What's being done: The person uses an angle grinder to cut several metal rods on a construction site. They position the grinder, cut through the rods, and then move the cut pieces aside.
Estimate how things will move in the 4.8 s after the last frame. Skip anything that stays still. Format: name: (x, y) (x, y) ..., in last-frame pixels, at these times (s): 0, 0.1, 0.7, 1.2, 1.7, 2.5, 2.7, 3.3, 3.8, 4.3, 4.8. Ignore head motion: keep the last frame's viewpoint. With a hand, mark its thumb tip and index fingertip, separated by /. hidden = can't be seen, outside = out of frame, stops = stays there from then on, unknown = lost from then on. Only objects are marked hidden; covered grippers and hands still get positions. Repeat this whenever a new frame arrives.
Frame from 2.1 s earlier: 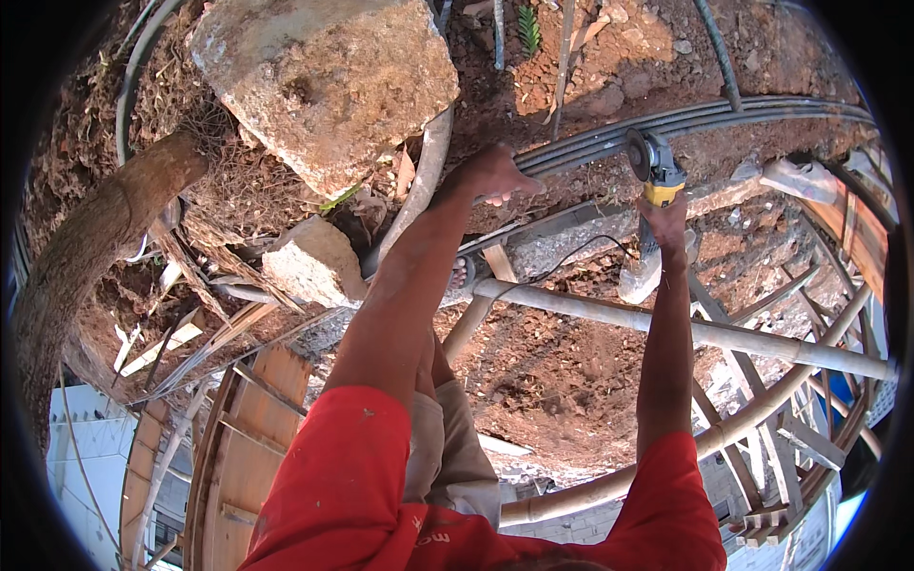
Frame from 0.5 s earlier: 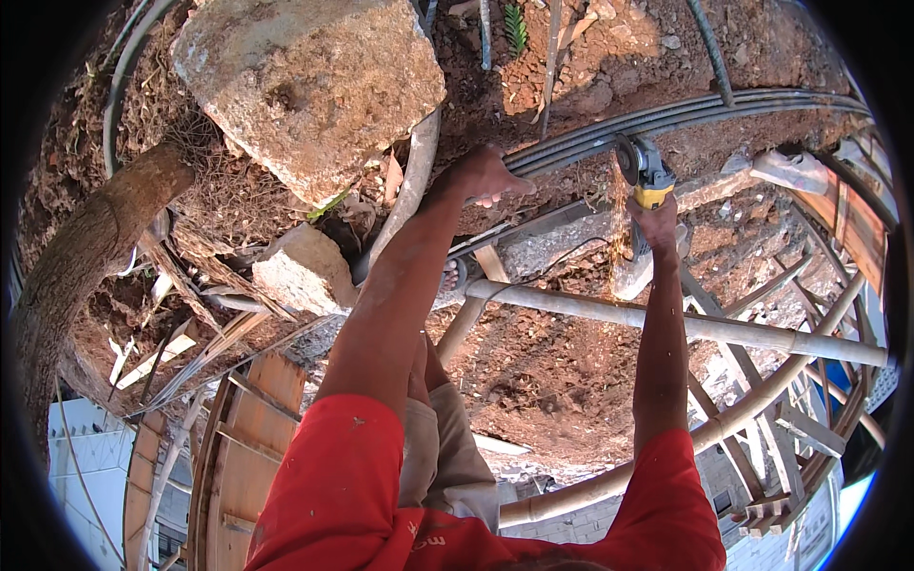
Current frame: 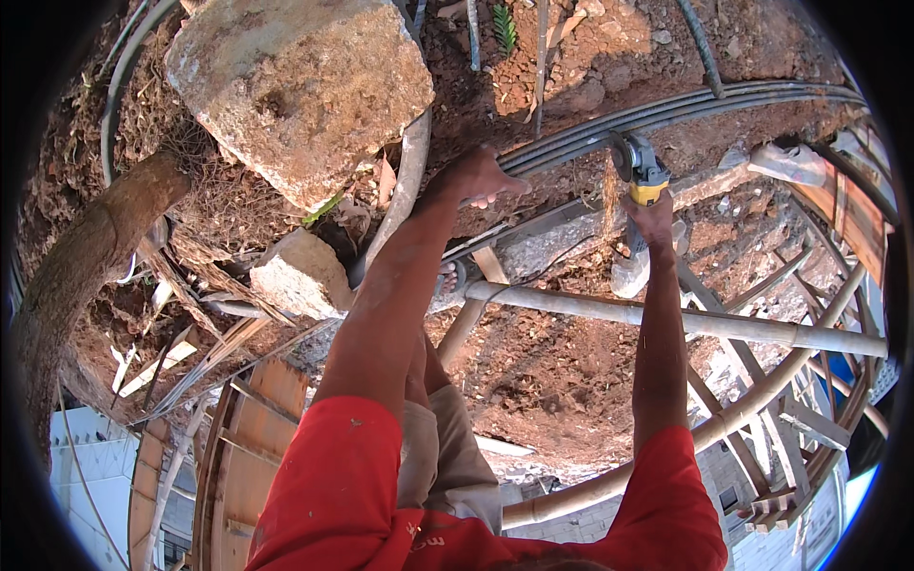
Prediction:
yellow and grey angle grinder: (646, 187) (645, 187) (645, 184) (644, 183) (642, 185) (645, 187) (641, 187) (638, 212) (643, 201) (651, 200) (645, 184)
left hand: (523, 192)/(489, 172) (523, 193)/(488, 172) (522, 194)/(492, 180) (523, 196)/(485, 166) (522, 195)/(483, 165) (518, 193)/(484, 165) (524, 196)/(481, 162) (515, 187)/(483, 157) (527, 189)/(486, 146) (526, 187)/(485, 152) (534, 171)/(486, 154)
right hand: (623, 197)/(632, 184) (623, 199)/(631, 184) (624, 195)/(634, 180) (624, 194)/(634, 181) (620, 198)/(632, 183) (624, 198)/(635, 182) (617, 196)/(633, 182) (617, 224)/(628, 214) (620, 214)/(634, 199) (630, 213)/(642, 197) (626, 202)/(636, 186)

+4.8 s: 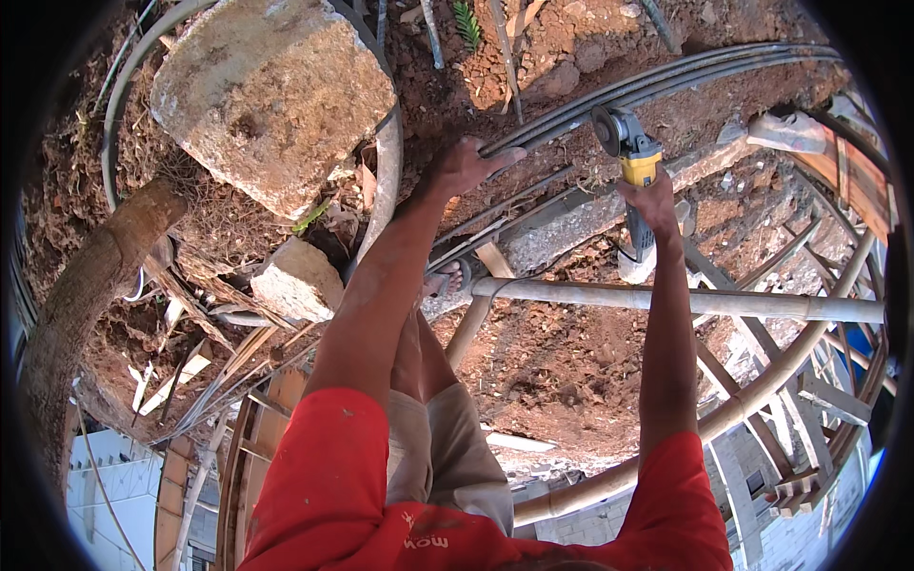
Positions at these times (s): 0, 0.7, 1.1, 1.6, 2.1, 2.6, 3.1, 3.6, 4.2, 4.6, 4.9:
yellow and grey angle grinder: (638, 164) (638, 172) (642, 169) (641, 164) (638, 178) (641, 188) (642, 169) (646, 175) (645, 162) stops
right hand: (620, 184)/(629, 167) (620, 190)/(632, 174) (622, 185)/(635, 169) (620, 183)/(635, 165) (621, 195)/(633, 180) (621, 205)/(631, 188) (625, 186)/(634, 168) (627, 189)/(637, 173) (624, 180)/(635, 163) stops

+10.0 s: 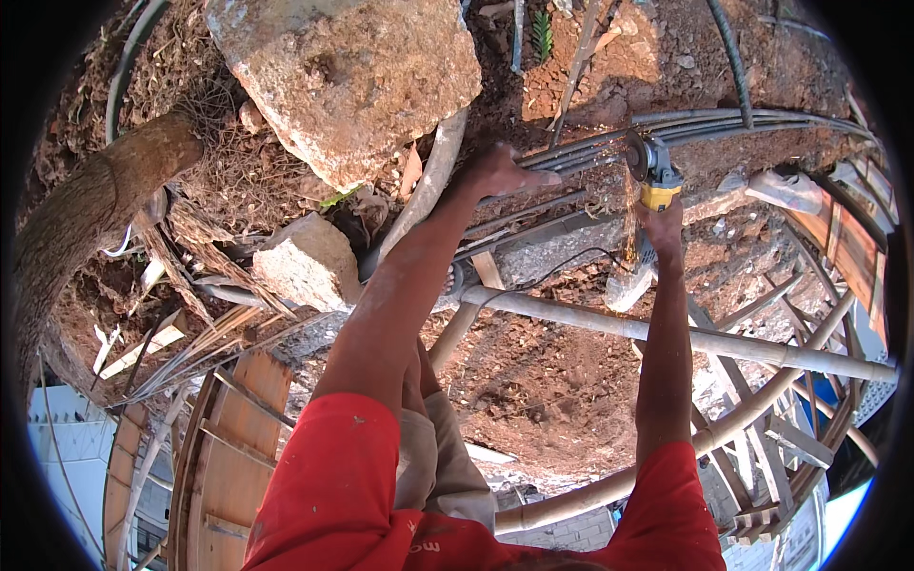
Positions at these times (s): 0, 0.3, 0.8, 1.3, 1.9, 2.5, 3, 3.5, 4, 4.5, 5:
right hand: (635, 203)/(648, 190) (636, 203)/(648, 193) (639, 212)/(651, 201) (639, 207)/(648, 198) (639, 202)/(649, 190) (640, 211)/(650, 203) (637, 213)/(650, 204) (638, 211)/(649, 202) (637, 213)/(650, 204) (642, 219)/(654, 209) (634, 204)/(648, 191)

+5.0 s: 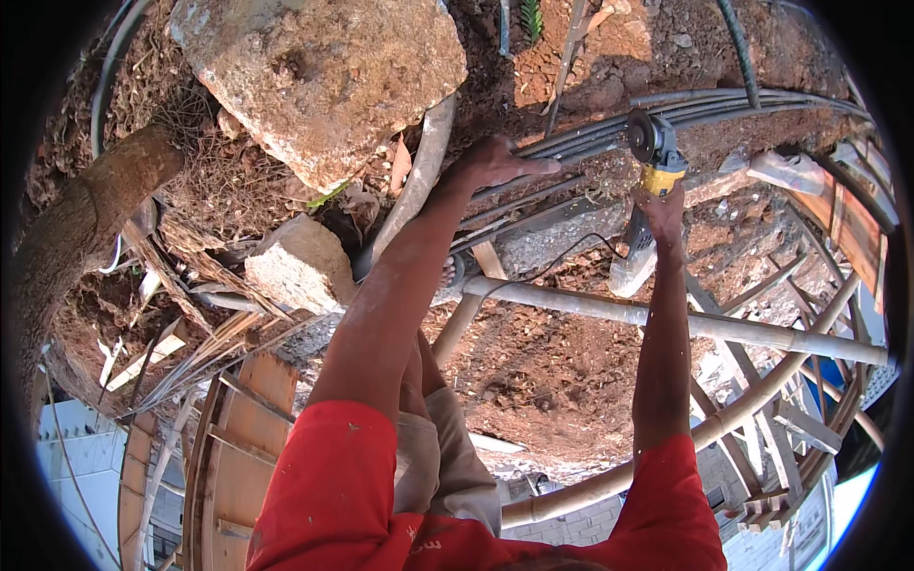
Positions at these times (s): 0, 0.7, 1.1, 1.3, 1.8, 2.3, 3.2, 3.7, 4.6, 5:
yellow and grey angle grinder: (660, 176) (665, 186) (667, 204) (662, 213) (659, 206) (660, 204) (664, 269) (658, 236) (657, 194) (658, 191)
left hand: (555, 177)/(504, 156) (557, 181)/(508, 158) (554, 179)/(504, 153) (540, 172)/(498, 143) (551, 170)/(506, 146) (555, 179)/(508, 183) (545, 161)/(507, 147) (539, 152)/(500, 141) (546, 168)/(499, 160) (550, 170)/(509, 176)
right hand: (633, 190)/(648, 175) (640, 198)/(652, 182) (646, 216)/(656, 206) (639, 223)/(647, 215) (637, 221)/(649, 209) (638, 217)/(648, 204) (642, 276)/(650, 262) (634, 246)/(642, 237) (637, 209)/(647, 193) (636, 204)/(648, 190)

